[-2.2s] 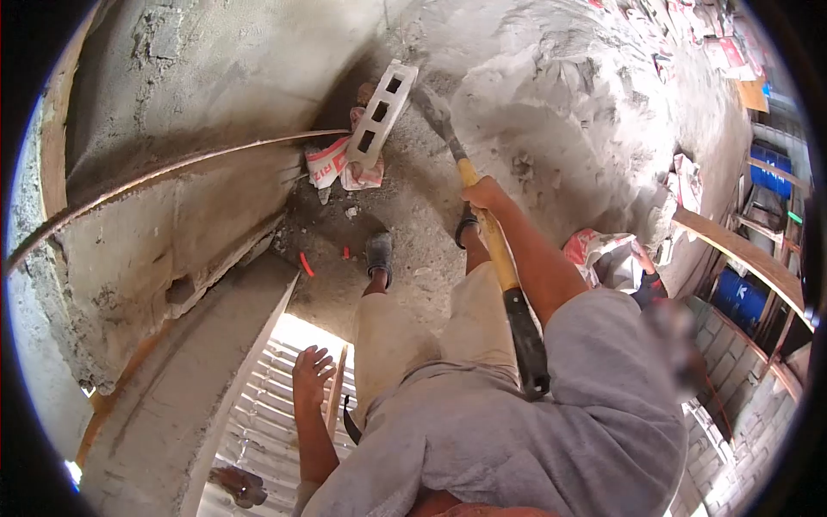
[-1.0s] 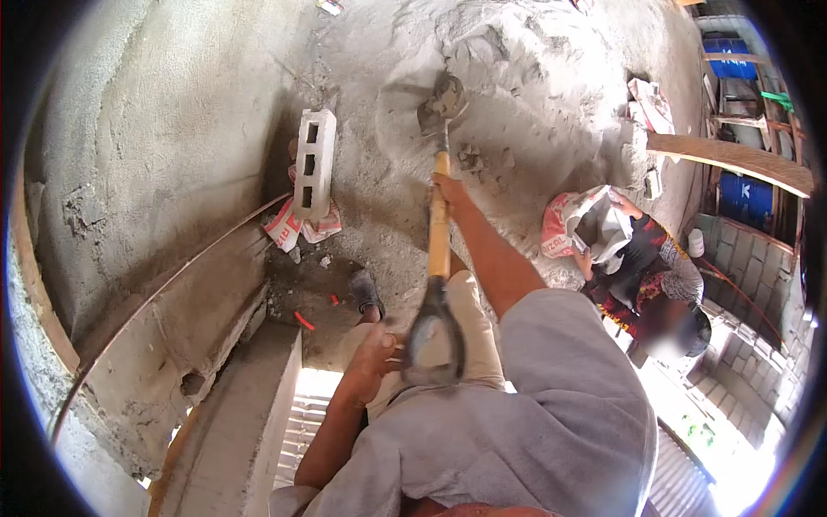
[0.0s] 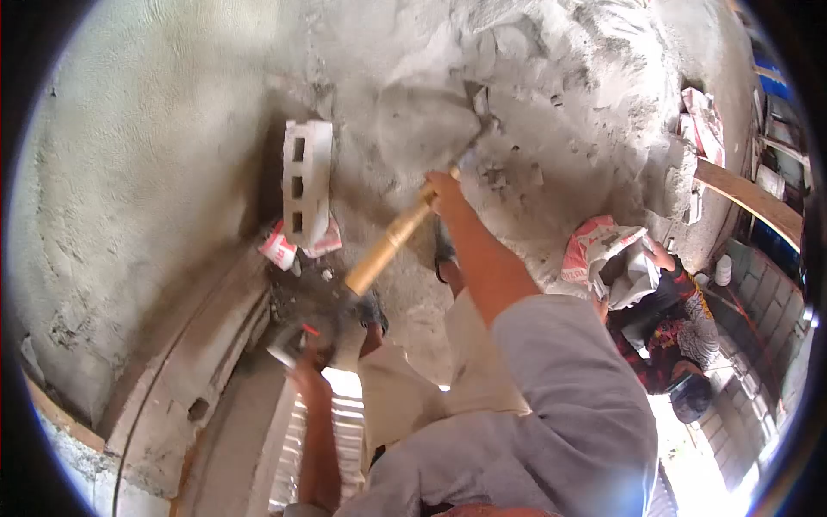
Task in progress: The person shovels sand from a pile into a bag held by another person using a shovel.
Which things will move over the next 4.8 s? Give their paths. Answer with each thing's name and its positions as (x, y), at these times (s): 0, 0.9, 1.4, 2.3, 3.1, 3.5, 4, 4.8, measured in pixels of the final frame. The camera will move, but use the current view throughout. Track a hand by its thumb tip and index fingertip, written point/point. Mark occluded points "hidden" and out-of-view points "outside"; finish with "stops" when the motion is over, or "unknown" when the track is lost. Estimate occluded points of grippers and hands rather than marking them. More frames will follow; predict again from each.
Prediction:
shovel with wooden shaft and black handle: (403, 229) (463, 331) (533, 377) (427, 241) (457, 337) (561, 374) (459, 354) (415, 239)
left hand: (320, 352)/(320, 348) (327, 389)/(322, 381) (386, 450)/(381, 446) (314, 332)/(305, 327) (314, 392)/(309, 382) (440, 455)/(437, 452) (313, 425)/(300, 414) (321, 342)/(313, 338)
right hand: (428, 174)/(431, 180) (522, 280)/(521, 282) (596, 314)/(583, 312) (449, 200)/(446, 204) (506, 288)/(503, 293) (611, 309)/(600, 310) (511, 294)/(506, 296) (431, 186)/(432, 191)

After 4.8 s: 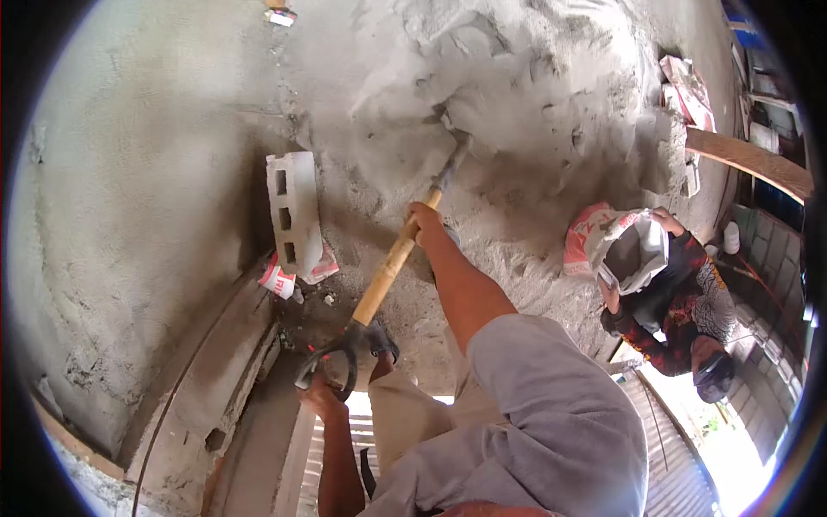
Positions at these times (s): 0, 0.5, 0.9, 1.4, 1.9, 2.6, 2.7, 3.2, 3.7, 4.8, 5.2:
shovel with wooden shaft and black handle: (398, 256) (424, 325) (488, 368) (455, 382) (369, 306) (432, 290) (427, 308) (417, 367) (539, 370) (383, 515) outside
left hand: (317, 366)/(310, 363) (313, 415)/(307, 408) (345, 422)/(326, 409) (315, 448)/(304, 445) (280, 408)/(284, 417) (313, 386)/(308, 378) (302, 402)/(295, 393) (280, 431)/(272, 413) (376, 455)/(367, 442) outside outside
right hand: (410, 200)/(411, 205) (451, 262)/(451, 267) (558, 298)/(551, 305) (534, 307)/(525, 307) (387, 259)/(384, 264) (455, 237)/(456, 244) (451, 256)/(452, 262) (463, 315)/(464, 319) (594, 299)/(584, 301) (380, 439)/(377, 425) (443, 511)/(434, 484)

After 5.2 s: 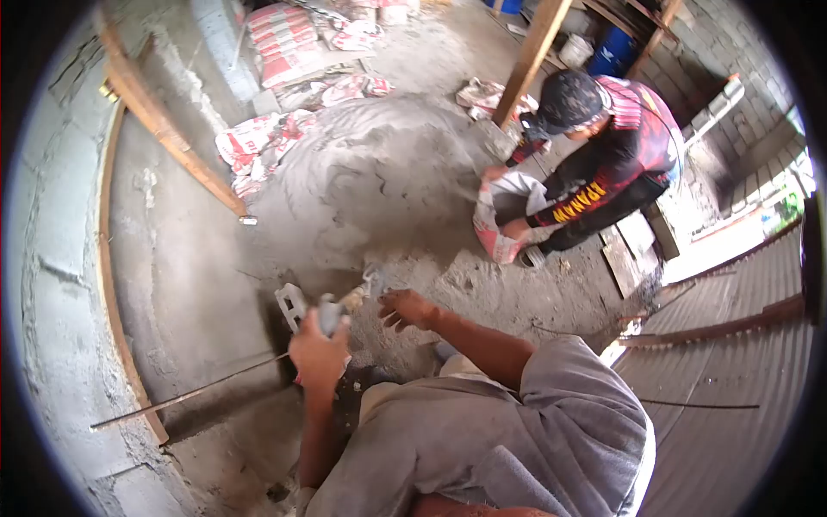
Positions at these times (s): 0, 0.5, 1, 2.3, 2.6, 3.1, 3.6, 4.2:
shovel with wooden shaft and black handle: (350, 302) (396, 272) (400, 274) (409, 253) (410, 266) (328, 313) (322, 298) (367, 229)
left hand: (343, 317)/(321, 308) (383, 272)/(358, 266) (391, 292)/(378, 288) (461, 335)/(555, 202) (407, 350)/(442, 246) (307, 326)/(294, 325) (279, 395)/(273, 399) (345, 291)/(342, 296)
right hand: (384, 297)/(380, 299) (446, 276)/(439, 283) (433, 303)/(432, 295) (398, 213)/(393, 212) (396, 231)/(392, 229) (340, 300)/(342, 323) (327, 275)/(330, 280) (368, 204)/(368, 207)

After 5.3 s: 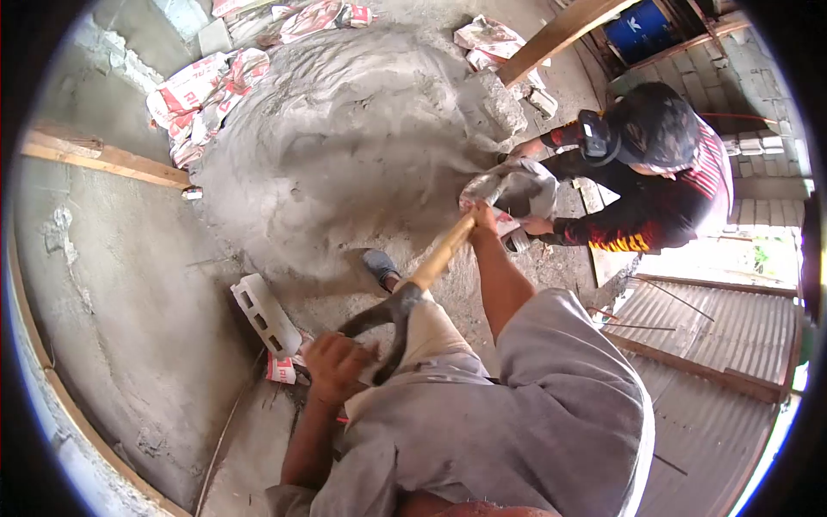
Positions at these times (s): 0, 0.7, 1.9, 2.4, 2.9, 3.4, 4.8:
shovel with wooden shaft and black handle: (442, 255) (339, 442) (484, 481) (432, 465) (374, 475) (407, 462) (419, 469)
left hand: (364, 354)/(353, 350) outside (490, 483)/(481, 476) outside outside (441, 472)/(379, 471) (433, 485)/(392, 464)
right hand: (473, 193)/(468, 199) (326, 386)/(328, 387) (485, 483)/(475, 467) (453, 446)/(439, 431) (325, 468)/(316, 458) (347, 435)/(344, 418) (394, 458)/(371, 432)

